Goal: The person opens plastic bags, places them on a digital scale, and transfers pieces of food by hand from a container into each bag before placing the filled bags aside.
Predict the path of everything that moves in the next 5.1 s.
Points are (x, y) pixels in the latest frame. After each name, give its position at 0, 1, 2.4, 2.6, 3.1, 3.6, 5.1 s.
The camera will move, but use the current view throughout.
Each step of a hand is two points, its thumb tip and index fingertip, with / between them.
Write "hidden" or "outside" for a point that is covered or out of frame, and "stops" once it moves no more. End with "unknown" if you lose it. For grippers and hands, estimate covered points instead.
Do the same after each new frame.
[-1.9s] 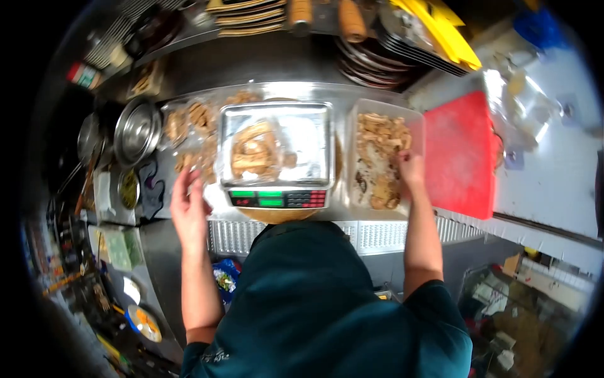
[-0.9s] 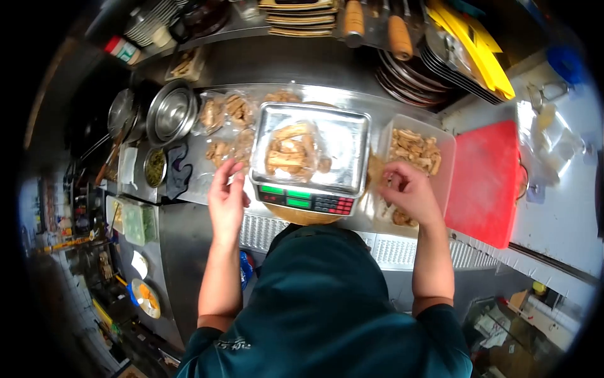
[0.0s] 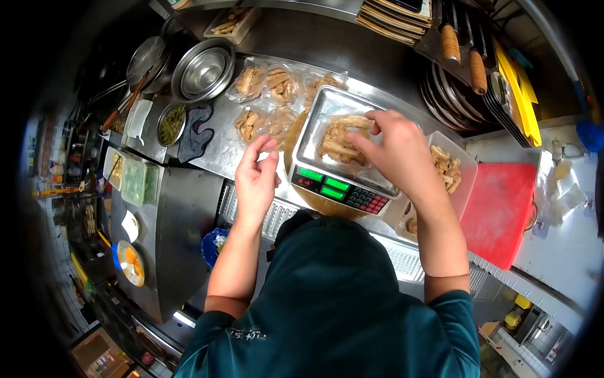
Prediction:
clear plastic bag of meat strips: (343, 140) (346, 142) (278, 129) stops
clear plastic bag: hidden hidden hidden hidden hidden (557, 187) (407, 215)
left hand: (275, 154)/(268, 137) (331, 145)/(319, 118) (207, 149)/(203, 140) (204, 163)/(203, 156) (211, 129)/(211, 116) (235, 135)/(236, 118) (401, 218)/(407, 208)
right hand: (355, 138)/(372, 126) (367, 135)/(375, 113) (240, 99)/(234, 75) (363, 148)/(362, 121) (534, 213)/(539, 203) (544, 196)/(544, 193) (449, 180)/(441, 171)

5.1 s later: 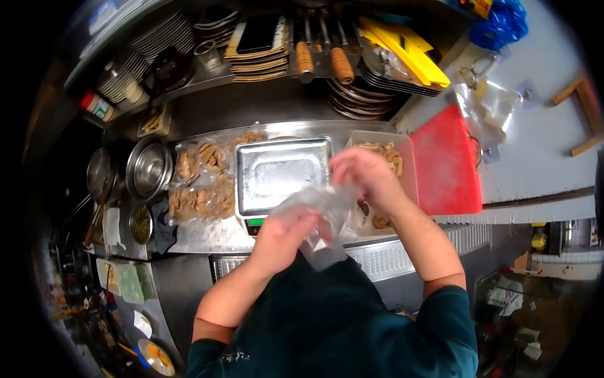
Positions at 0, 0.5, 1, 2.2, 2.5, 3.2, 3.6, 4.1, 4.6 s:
clear plastic bag: (319, 219) (268, 179) (279, 191) (290, 193) (290, 183) (284, 185) (284, 193) (292, 197) (292, 194)
left hand: (312, 224)/(321, 214) (256, 188)/(266, 185) (285, 207)/(276, 190) (270, 198)/(270, 198) (296, 204)/(293, 193) (251, 190)/(254, 191) (239, 182)/(242, 185) (273, 202)/(271, 186) (266, 211)/(271, 175)
right hand: (341, 173)/(333, 169) (308, 186)/(297, 182) (292, 188)/(291, 187) (303, 191)/(303, 185) (297, 193)/(298, 190) (317, 179)/(319, 182) (316, 180)/(322, 181) (308, 189)/(307, 179) (315, 206)/(308, 183)

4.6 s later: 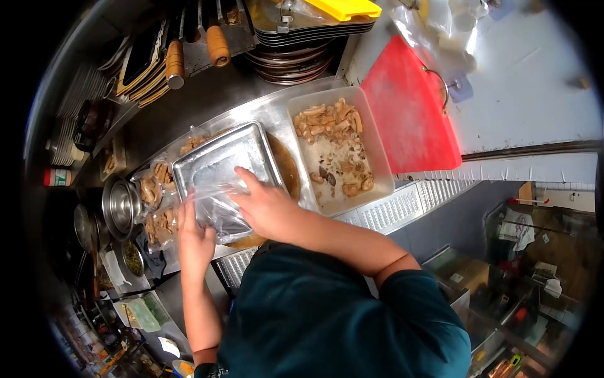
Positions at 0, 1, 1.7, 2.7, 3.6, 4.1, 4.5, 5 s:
clear plastic bag: (219, 204) (227, 207) (227, 209) (234, 213) (230, 213) (235, 214) (229, 208) (230, 189)
handful of meat strips: hidden hidden hidden hidden hidden (335, 153) (329, 151) (311, 149)
left hand: (203, 228)/(194, 192) (209, 219)/(197, 203) (207, 222)/(195, 206) (213, 222)/(200, 205) (209, 221)/(197, 204) (212, 221)/(198, 202) (211, 219)/(193, 198) (232, 206)/(197, 178)
right hand: (246, 209)/(228, 188) (360, 170)/(356, 162) (364, 179)/(356, 176) (339, 135)/(341, 115) (346, 178)/(342, 150) (348, 155)/(348, 146) (328, 156)/(330, 143) (330, 142)/(302, 137)

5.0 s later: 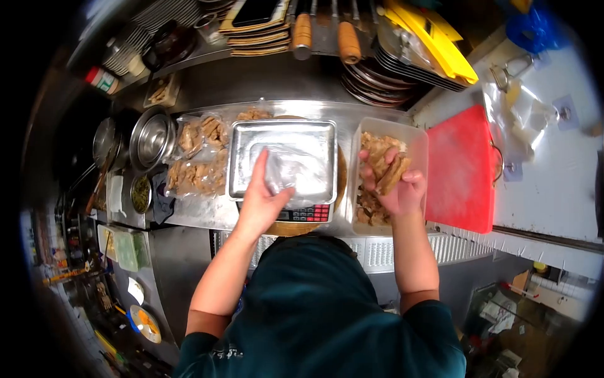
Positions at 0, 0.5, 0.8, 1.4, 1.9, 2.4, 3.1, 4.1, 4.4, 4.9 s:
clear plastic bag: (295, 174) (287, 180) (276, 174) (276, 171) (276, 169) (276, 167) (272, 176) (273, 170) stops
handful of meat strips: (390, 172) (293, 171) (278, 167) (283, 171) (283, 171) (283, 171) hidden hidden hidden hidden
handful of meat pieces: hidden hidden hidden hidden (393, 158) (384, 160) (282, 172) (276, 175) stops
handful of meat pieces: hidden hidden hidden hidden hidden hidden hidden (373, 180) (371, 178) (375, 159)
left hand: (289, 190)/(266, 149) (273, 203)/(266, 157) (264, 202)/(256, 157) (258, 198)/(248, 160) (260, 197)/(248, 161) (263, 197)/(249, 159) (263, 202)/(252, 156) stops
right hand: (411, 174)/(390, 159) (292, 182)/(290, 159) (294, 178)/(287, 156) (389, 179)/(383, 172) (393, 159)/(395, 165) (380, 153)/(394, 144) (280, 186)/(276, 153) (390, 159)/(405, 152) (370, 172)/(388, 153) (372, 170)/(370, 139)

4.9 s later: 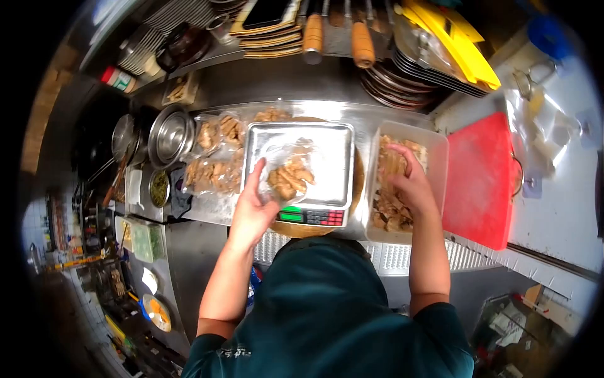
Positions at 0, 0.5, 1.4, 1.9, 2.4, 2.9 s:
handful of meat pieces: (392, 165) (276, 176) (278, 185) stops
small bunch of meat pieces: hidden hidden hidden (392, 161) (385, 173) (364, 187)
left hand: (273, 208)/(264, 164) (269, 208)/(257, 165) (264, 196)/(243, 165) (267, 197)/(244, 167) (262, 200)/(237, 176) (259, 197)/(240, 183)
right hand: (387, 178)/(387, 146) (276, 182)/(277, 149) (389, 149)/(392, 146) (433, 144)/(428, 138) (380, 178)/(388, 167) (364, 203)/(351, 172)

